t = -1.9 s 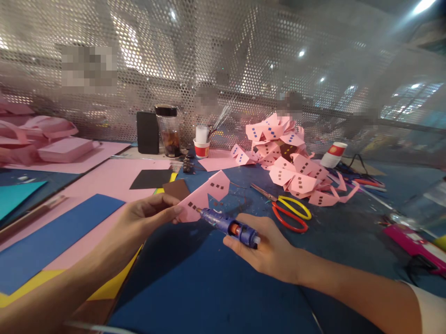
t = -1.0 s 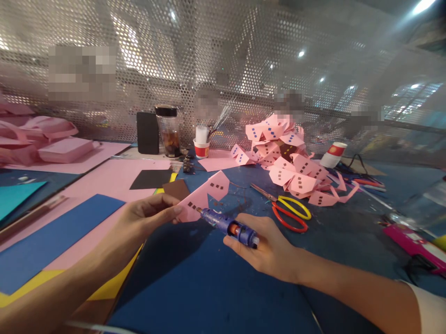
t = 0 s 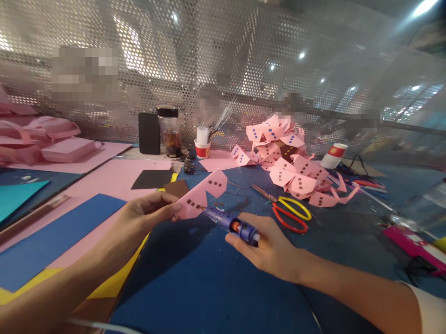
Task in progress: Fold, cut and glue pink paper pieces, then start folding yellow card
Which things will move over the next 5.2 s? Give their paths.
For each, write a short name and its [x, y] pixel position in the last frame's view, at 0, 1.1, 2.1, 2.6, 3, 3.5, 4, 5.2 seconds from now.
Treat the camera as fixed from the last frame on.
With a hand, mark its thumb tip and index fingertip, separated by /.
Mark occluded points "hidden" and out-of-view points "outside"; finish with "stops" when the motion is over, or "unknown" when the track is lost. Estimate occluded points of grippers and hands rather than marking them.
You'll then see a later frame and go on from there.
pink paper glasses with dots: hidden [199, 192] [203, 193] [202, 193] [201, 191] [209, 196] [241, 207] [249, 227]
blue hot glue gun: [232, 224] [235, 223] [232, 224] [235, 223] [249, 217] [309, 231] [352, 247] [375, 254]
right hand: [231, 238]/[245, 242] [234, 238]/[247, 241] [232, 239]/[245, 241] [234, 236]/[248, 241] [247, 232]/[259, 237] [316, 238]/[305, 225] [344, 253]/[351, 246] [304, 231]/[288, 220]

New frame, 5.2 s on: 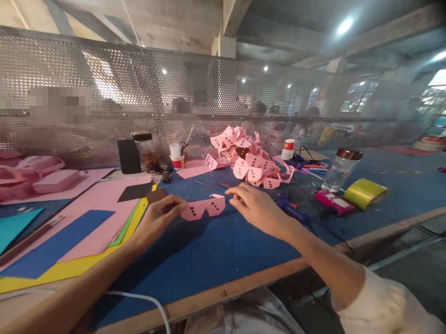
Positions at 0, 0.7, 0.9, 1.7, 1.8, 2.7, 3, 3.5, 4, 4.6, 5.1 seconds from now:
left hand: [187, 204]/[186, 210] [188, 207]/[188, 211] [190, 212]/[190, 213] [188, 216]/[190, 211] [188, 215]/[190, 210] [191, 218]/[188, 218] [190, 218]/[189, 219] [190, 219]/[189, 219] stops
right hand: [234, 199]/[228, 196] [221, 201]/[222, 205] [220, 199]/[221, 203] [220, 197]/[221, 203] [220, 197]/[221, 203] [218, 199]/[220, 205] stops

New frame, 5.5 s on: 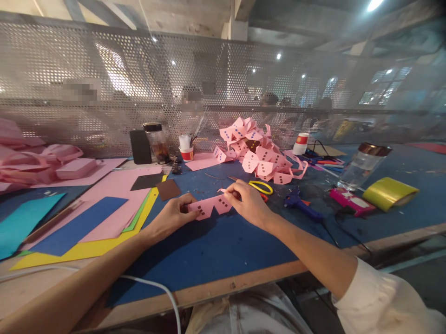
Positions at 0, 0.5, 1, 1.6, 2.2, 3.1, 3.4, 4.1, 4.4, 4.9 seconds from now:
pink paper glasses with dots: [211, 205] [211, 205] [211, 205] [212, 202] [210, 203] [208, 203] [209, 204] [209, 205] [210, 200] [226, 169]
left hand: [202, 211]/[198, 213] [202, 211]/[198, 213] [201, 211]/[198, 214] [193, 202]/[197, 195] [186, 199]/[193, 193] [185, 191]/[190, 190] [185, 194]/[191, 193] [183, 192]/[186, 192] [182, 191]/[185, 190] [184, 194]/[187, 192]
right hand: [227, 193]/[229, 198] [227, 193]/[229, 199] [227, 193]/[229, 199] [230, 191]/[231, 197] [228, 196]/[229, 200] [226, 194]/[227, 201] [228, 191]/[227, 198] [228, 196]/[225, 198] [229, 193]/[228, 197] [251, 166]/[250, 172]

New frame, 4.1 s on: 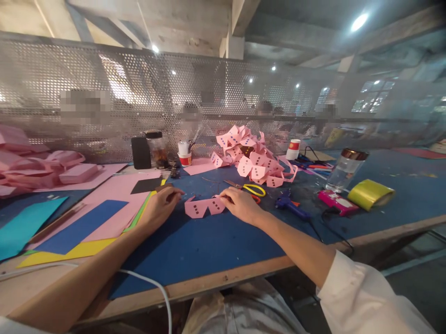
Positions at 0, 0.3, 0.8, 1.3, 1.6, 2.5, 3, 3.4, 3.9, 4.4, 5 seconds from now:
pink paper glasses with dots: [206, 206] [206, 202] [220, 172] [269, 163] [268, 160] [278, 161] [286, 167] [288, 171] [292, 161] [288, 165] [287, 168]
right hand: [223, 198]/[221, 200] [223, 195]/[223, 199] [242, 169]/[242, 175] [285, 157]/[285, 160] [280, 162]/[281, 158] [290, 164]/[291, 160] [300, 170]/[300, 167] [301, 175]/[302, 172] [305, 167]/[309, 162] [297, 170]/[301, 167] [231, 187]/[229, 191]

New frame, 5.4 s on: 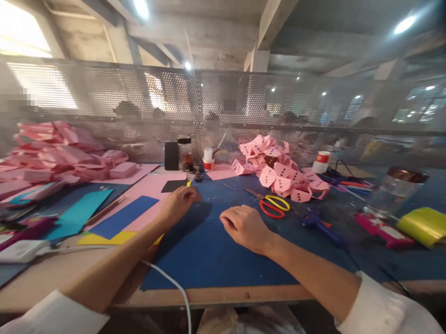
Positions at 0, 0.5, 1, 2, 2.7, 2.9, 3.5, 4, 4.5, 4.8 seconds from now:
yellow card sheet: [115, 238] [115, 238] [115, 238] [115, 238] [115, 238] [115, 238] [115, 238] [134, 238] [130, 228] [135, 218]
large pink paper sheet: [157, 199] [157, 199] [157, 199] [159, 207] [153, 208] [151, 210] [140, 204] [140, 194] [138, 193] [138, 191]
green card sheet: [166, 219] [166, 219] [166, 219] [166, 219] [166, 219] [166, 219] [166, 219] [132, 216] [133, 215] [132, 211]
blue card strip: [126, 216] [126, 216] [126, 216] [133, 210] [137, 207] [137, 207] [105, 218] [127, 206] stops
left hand: [194, 195]/[195, 197] [157, 223]/[155, 209] [157, 222]/[155, 214] [148, 217]/[149, 211] [133, 212]/[139, 203] [135, 214]/[143, 208] [139, 216]/[145, 207] [140, 212]/[141, 214] stops
right hand: [225, 219]/[223, 222] [223, 225]/[221, 228] [224, 226]/[222, 229] [224, 226]/[223, 229] [220, 225]/[216, 227] [189, 233]/[190, 235] [156, 220]/[161, 217] [144, 230]/[152, 218] [152, 222]/[157, 222] [153, 210]/[156, 210]

